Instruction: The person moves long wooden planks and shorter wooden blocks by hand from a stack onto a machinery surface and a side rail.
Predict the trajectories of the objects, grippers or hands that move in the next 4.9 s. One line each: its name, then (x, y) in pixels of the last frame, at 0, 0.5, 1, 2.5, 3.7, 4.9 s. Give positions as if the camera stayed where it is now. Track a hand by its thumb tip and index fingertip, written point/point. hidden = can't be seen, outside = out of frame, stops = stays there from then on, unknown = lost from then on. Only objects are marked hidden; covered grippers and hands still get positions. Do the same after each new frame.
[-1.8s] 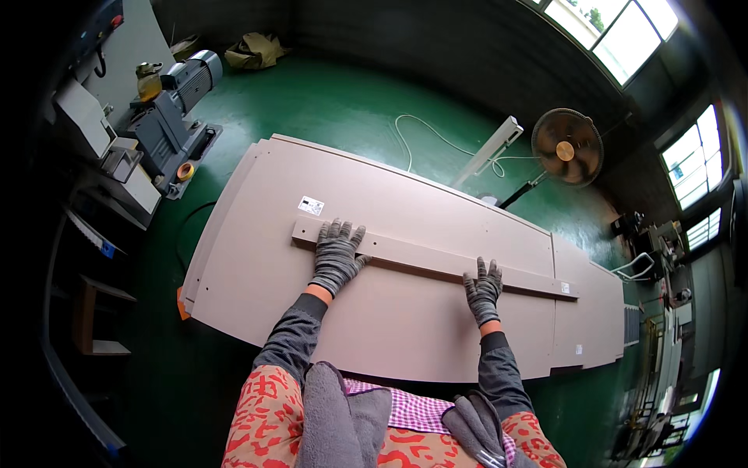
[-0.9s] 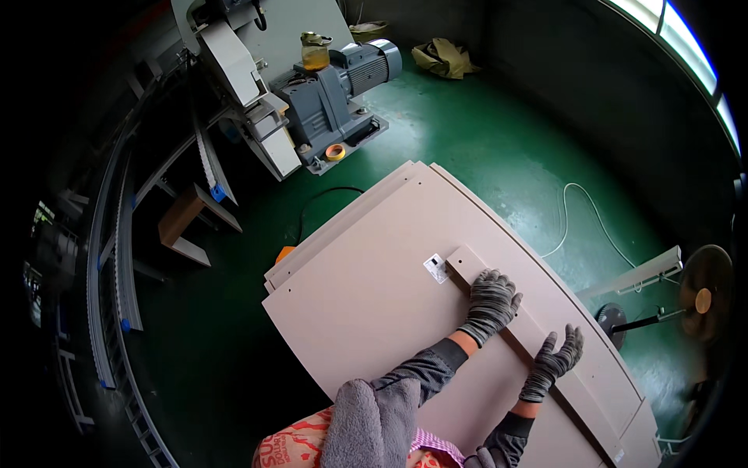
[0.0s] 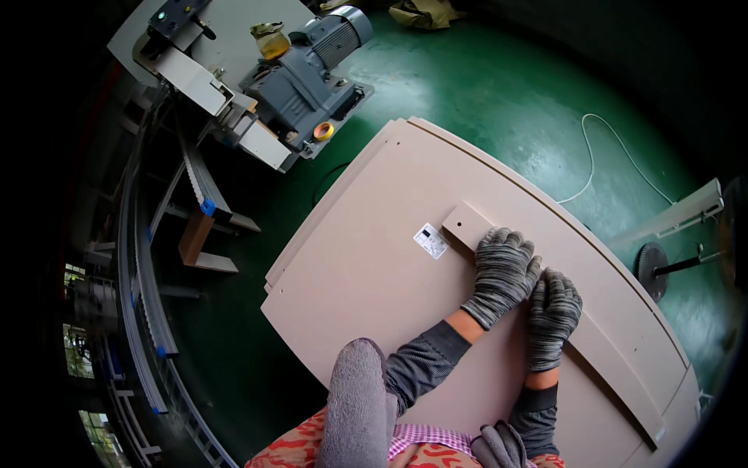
long narrow pinkish-beige wooden plank: (563, 318) (565, 323) (565, 323) (570, 322) (572, 323) (579, 328)
left hand: (536, 261)/(527, 248) (536, 263)/(526, 251) (534, 262)/(525, 249) (540, 270)/(534, 264) stops
right hand: (543, 286)/(550, 273) (543, 288)/(549, 276) (543, 288)/(548, 277) (540, 289)/(547, 277) (542, 286)/(546, 276) (535, 293)/(541, 291)

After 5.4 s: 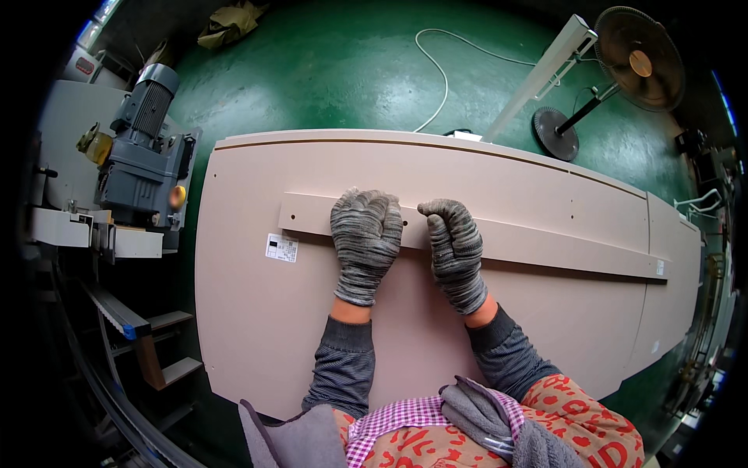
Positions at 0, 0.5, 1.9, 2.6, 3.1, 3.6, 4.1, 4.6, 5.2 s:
left hand: (394, 206)/(390, 201) (408, 212)/(404, 201) (433, 254)/(435, 238) (391, 224)/(395, 215) (200, 340)/(201, 338) (236, 433)/(210, 437) (287, 263)/(325, 246) (373, 210)/(398, 190) (343, 217)/(368, 194)
right hand: (432, 216)/(426, 210) (434, 213)/(428, 204) (436, 215)/(435, 195) (436, 214)/(430, 200) (431, 208)/(423, 197) (437, 193)/(431, 180) (423, 204)/(419, 192) (416, 220)/(419, 207) (404, 226)/(406, 211)

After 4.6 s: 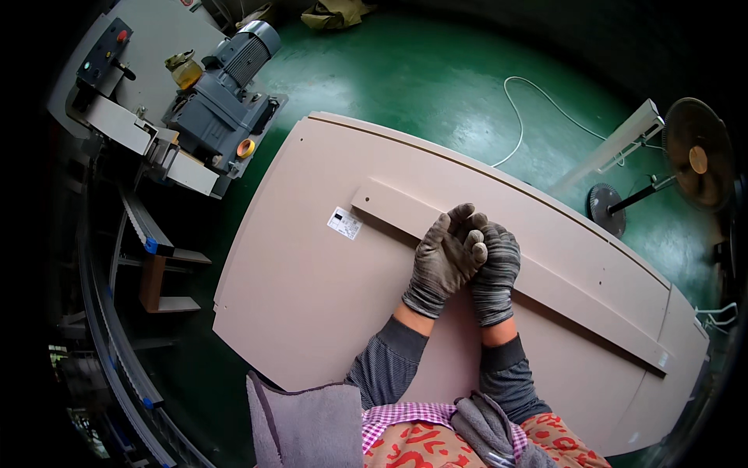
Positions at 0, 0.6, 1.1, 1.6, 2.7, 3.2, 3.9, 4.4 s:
long narrow pinkish-beige wooden plank: (522, 275) (522, 275) (522, 275) (572, 298) (556, 291) (558, 280) (500, 253) (504, 250)
left hand: (440, 216)/(467, 206) (415, 212)/(443, 200) (438, 216)/(445, 197) (449, 217)/(448, 216) (393, 203)/(378, 204) (419, 215)/(405, 207) (461, 226)/(445, 207) (461, 228)/(446, 208)
right hand: (470, 240)/(476, 229) (460, 241)/(464, 229) (455, 241)/(464, 225) (463, 239)/(472, 222) (457, 255)/(457, 235) (475, 242)/(478, 222) (493, 236)/(493, 223) (487, 238)/(488, 226)

